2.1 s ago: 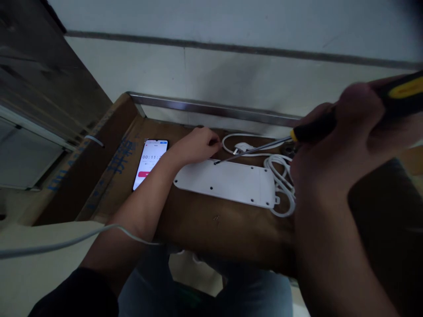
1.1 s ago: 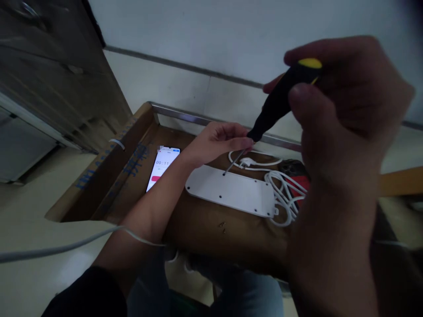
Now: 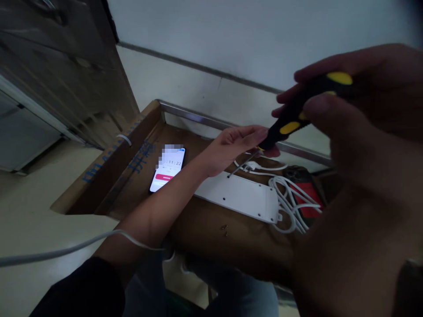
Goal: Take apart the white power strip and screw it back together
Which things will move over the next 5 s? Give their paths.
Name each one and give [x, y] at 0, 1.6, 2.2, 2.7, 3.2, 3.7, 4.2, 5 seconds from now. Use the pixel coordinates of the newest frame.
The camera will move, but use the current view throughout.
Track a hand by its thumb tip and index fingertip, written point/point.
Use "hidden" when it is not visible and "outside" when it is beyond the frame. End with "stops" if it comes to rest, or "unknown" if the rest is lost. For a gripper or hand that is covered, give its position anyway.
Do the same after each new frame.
left hand: [273, 131]/[275, 140] [274, 140]/[272, 138] [270, 158]/[263, 151] [273, 167]/[258, 156] [272, 168]/[258, 156] [265, 160]/[259, 159] [226, 193]/[234, 179] [228, 192]/[235, 179]
right hand: [294, 118]/[300, 84] [290, 115]/[288, 76] unknown

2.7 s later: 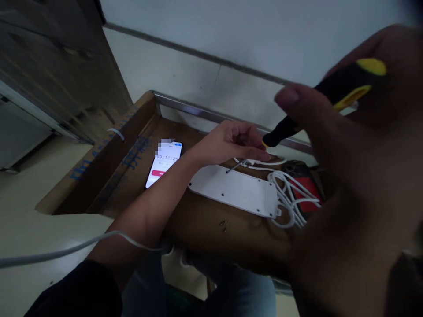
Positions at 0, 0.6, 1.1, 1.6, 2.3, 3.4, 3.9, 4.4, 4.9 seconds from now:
black and yellow screwdriver: [266, 143] [269, 143] [267, 143] [262, 142] hidden hidden [265, 133] [295, 174] [280, 176]
left hand: [276, 161]/[259, 150] [275, 162]/[259, 150] [268, 154]/[260, 153] [225, 189]/[233, 174] [227, 188]/[234, 174] stops
right hand: [280, 97]/[315, 89] [278, 97]/[305, 100] [280, 126]/[321, 102] [271, 110]/[297, 50] unknown

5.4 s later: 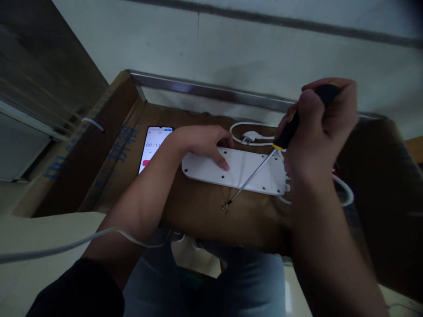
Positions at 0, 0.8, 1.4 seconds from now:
black and yellow screwdriver: [278, 146] [301, 139] [307, 132]
small dark screw: [225, 206] [233, 195] [223, 177]
right hand: [308, 97]/[306, 96] [350, 84]/[343, 89] [377, 88]/[368, 93]

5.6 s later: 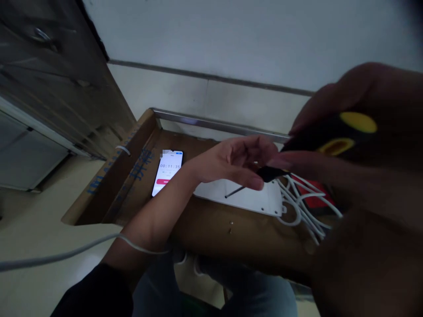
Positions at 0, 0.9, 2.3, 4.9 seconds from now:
small dark screw: [226, 196] [243, 199] [236, 200] hidden
left hand: [267, 197]/[270, 164] [275, 173]/[263, 170] [273, 175]/[264, 184] [234, 187]/[233, 175]
right hand: [278, 173]/[309, 140] [294, 164]/[280, 134] [279, 175]/[303, 155] unknown

